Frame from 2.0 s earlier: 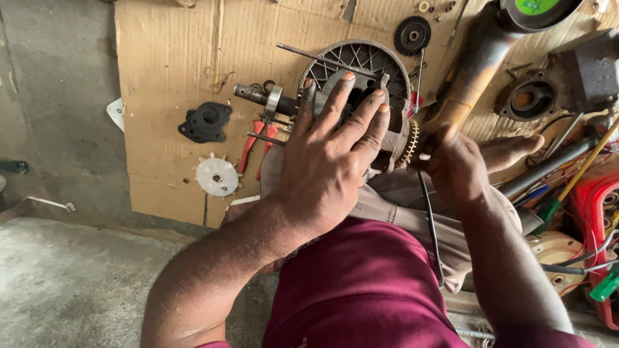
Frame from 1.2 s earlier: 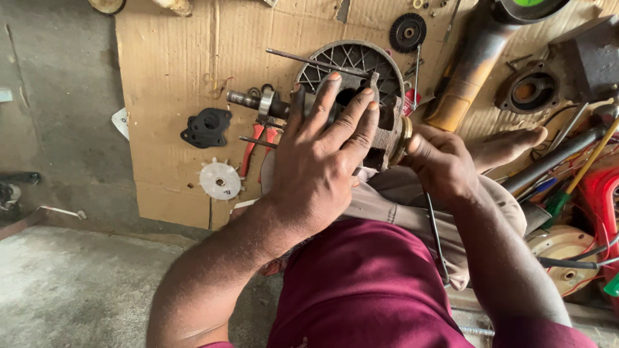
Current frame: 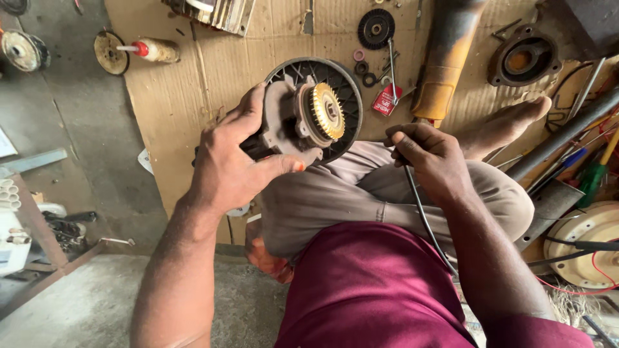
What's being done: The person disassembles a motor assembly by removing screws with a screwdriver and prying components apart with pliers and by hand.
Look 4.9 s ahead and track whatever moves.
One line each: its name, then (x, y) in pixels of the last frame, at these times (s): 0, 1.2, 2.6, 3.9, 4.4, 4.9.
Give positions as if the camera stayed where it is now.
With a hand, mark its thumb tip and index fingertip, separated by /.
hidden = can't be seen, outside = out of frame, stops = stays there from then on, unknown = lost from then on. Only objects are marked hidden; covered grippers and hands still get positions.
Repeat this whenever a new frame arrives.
motor rotor assembly with cast-iron end housing: (280, 121) (279, 129) (300, 126) (302, 121) (319, 115) (318, 112)
brass toothed impeller: (328, 111) (322, 120) (353, 113) (347, 103) (359, 94) (353, 93)
small metal nut: (332, 110) hidden hidden (327, 105) (314, 99) (310, 98)
left hand: (300, 167)/(265, 81) (302, 174)/(260, 86) (305, 211)/(290, 189) (300, 136)/(288, 98) (320, 144)/(290, 75) (320, 138)/(293, 71)
right hand: (398, 134)/(390, 134) (329, 154)/(302, 94) outside outside outside (571, 148)/(564, 140)

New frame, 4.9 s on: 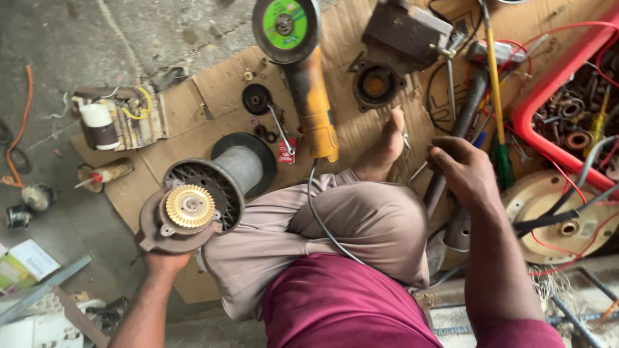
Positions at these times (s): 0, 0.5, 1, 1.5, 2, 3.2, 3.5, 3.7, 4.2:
motor rotor assembly with cast-iron end housing: (174, 227) (166, 260) (183, 245) (178, 248) (139, 281) (139, 281) (139, 281) (141, 263) (174, 226)
brass toothed impeller: (190, 206) (181, 242) (199, 226) (197, 230) (165, 254) (165, 254) (165, 254) (181, 223) (209, 190)
red-handled pliers: hidden hidden hidden hidden (167, 265) outside (255, 279) (299, 262) (299, 217)
small metal nut: (192, 204) (179, 236) (199, 217) hidden hidden hidden hidden hidden hidden
left hand: (215, 228)/(166, 193) (213, 242)/(174, 208) (198, 246)/(178, 213) (225, 239)/(182, 209) (173, 285)/(163, 272) outside (183, 343)/(179, 318) (180, 277)/(133, 263) (190, 231)/(163, 222)
right hand: (435, 151)/(434, 143) outside (566, 212)/(565, 199) (419, 246)/(420, 246) (409, 233)/(410, 236) outside/(198, 319) (264, 341)/(252, 250) (300, 311)/(294, 234) (297, 266)/(303, 261)

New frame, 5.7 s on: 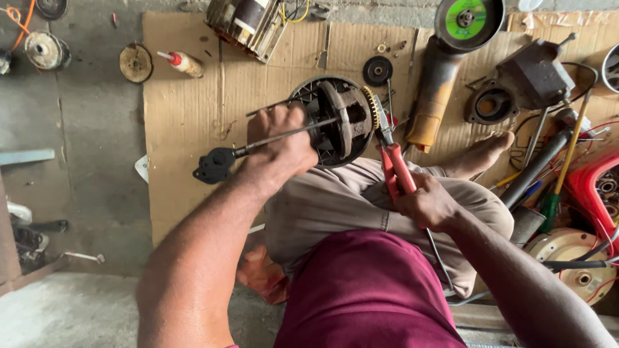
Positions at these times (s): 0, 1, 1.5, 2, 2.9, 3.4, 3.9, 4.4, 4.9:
motor rotor assembly with cast-iron end housing: (332, 120) (328, 127) (315, 121) (322, 112) stops
brass toothed impeller: (370, 108) (363, 113) (348, 110) (358, 101) (356, 104) (358, 109) stops
red-handled pliers: (391, 153) (389, 165) (384, 154) (392, 141) (407, 138) (460, 228) (455, 201) stops
left hand: (295, 150)/(292, 127) (298, 159)/(284, 128) (293, 144)/(278, 116) (289, 123)/(286, 117) (326, 143)/(306, 121) (310, 124)/(301, 112) stops
right hand: (398, 203)/(393, 195) (384, 208)/(376, 183) (382, 205)/(386, 198) (399, 205)/(395, 196) (433, 200)/(406, 158) (482, 243)/(477, 232) (372, 103)/(369, 101) stops

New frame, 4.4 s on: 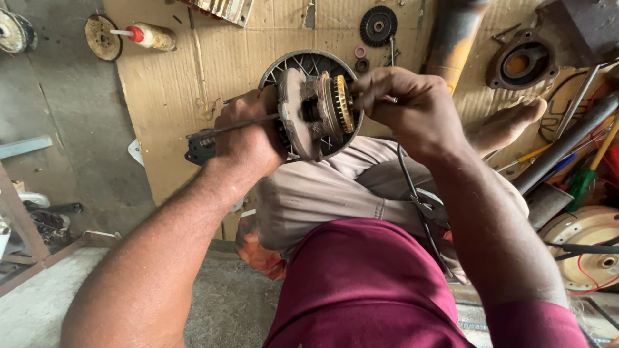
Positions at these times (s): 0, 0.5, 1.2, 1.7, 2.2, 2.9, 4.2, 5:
small metal nut: (354, 102) (355, 102) (355, 102) hidden hidden (466, 108) hidden hidden
left hand: (292, 118)/(276, 106) (293, 118)/(277, 106) (297, 120)/(280, 103) (296, 120)/(280, 102) (305, 132)/(287, 103) (302, 123)/(284, 102) (294, 138)/(280, 109) (297, 138)/(281, 111)
right hand: (352, 100)/(355, 93) (359, 93)/(356, 91) (357, 97)/(353, 88) (455, 66)/(453, 50) (467, 93)/(481, 83) (467, 93)/(479, 78) (351, 72)/(355, 58) (349, 75)/(358, 59)

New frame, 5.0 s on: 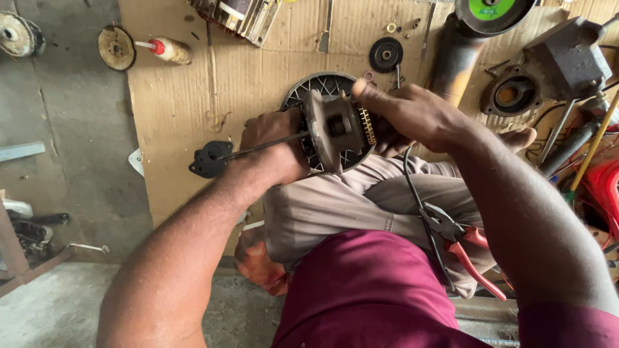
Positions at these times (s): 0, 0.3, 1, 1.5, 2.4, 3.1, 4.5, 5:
motor rotor assembly with cast-iron end housing: (321, 130) (320, 130) (322, 130) (324, 129) (326, 124) (335, 125) (331, 124) (325, 124)
brass toothed impeller: (365, 121) (363, 118) (367, 124) (369, 116) (371, 111) (383, 121) (376, 115) (372, 119)
left hand: (313, 153)/(298, 127) (314, 152)/(298, 130) (308, 145)/(295, 128) (314, 145)/(298, 129) (309, 138)/(298, 123) (314, 143)/(303, 126) stops
right hand: (371, 97)/(375, 83) (370, 103)/(371, 90) (369, 87)/(371, 127) (379, 105)/(382, 81) (380, 62)/(372, 107) (387, 125)/(380, 106) (377, 137)/(363, 90) (368, 146)/(357, 91)

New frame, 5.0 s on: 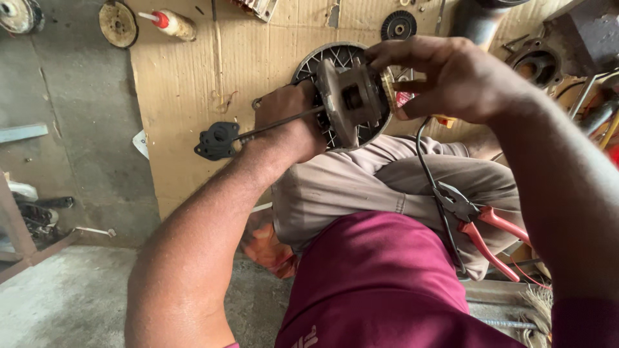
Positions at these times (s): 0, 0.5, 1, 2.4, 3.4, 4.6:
motor rotor assembly with cast-iron end housing: (337, 102) (335, 101) (335, 103) (316, 103) (314, 105) (317, 110)
brass toothed impeller: (389, 91) (388, 80) (399, 79) (508, 74) hidden (484, 77)
right hand: (385, 119)/(371, 63) (396, 90)/(383, 39) (396, 94)/(385, 58) (484, 97)/(500, 63) (469, 53)/(479, 26) (371, 93)/(364, 83)

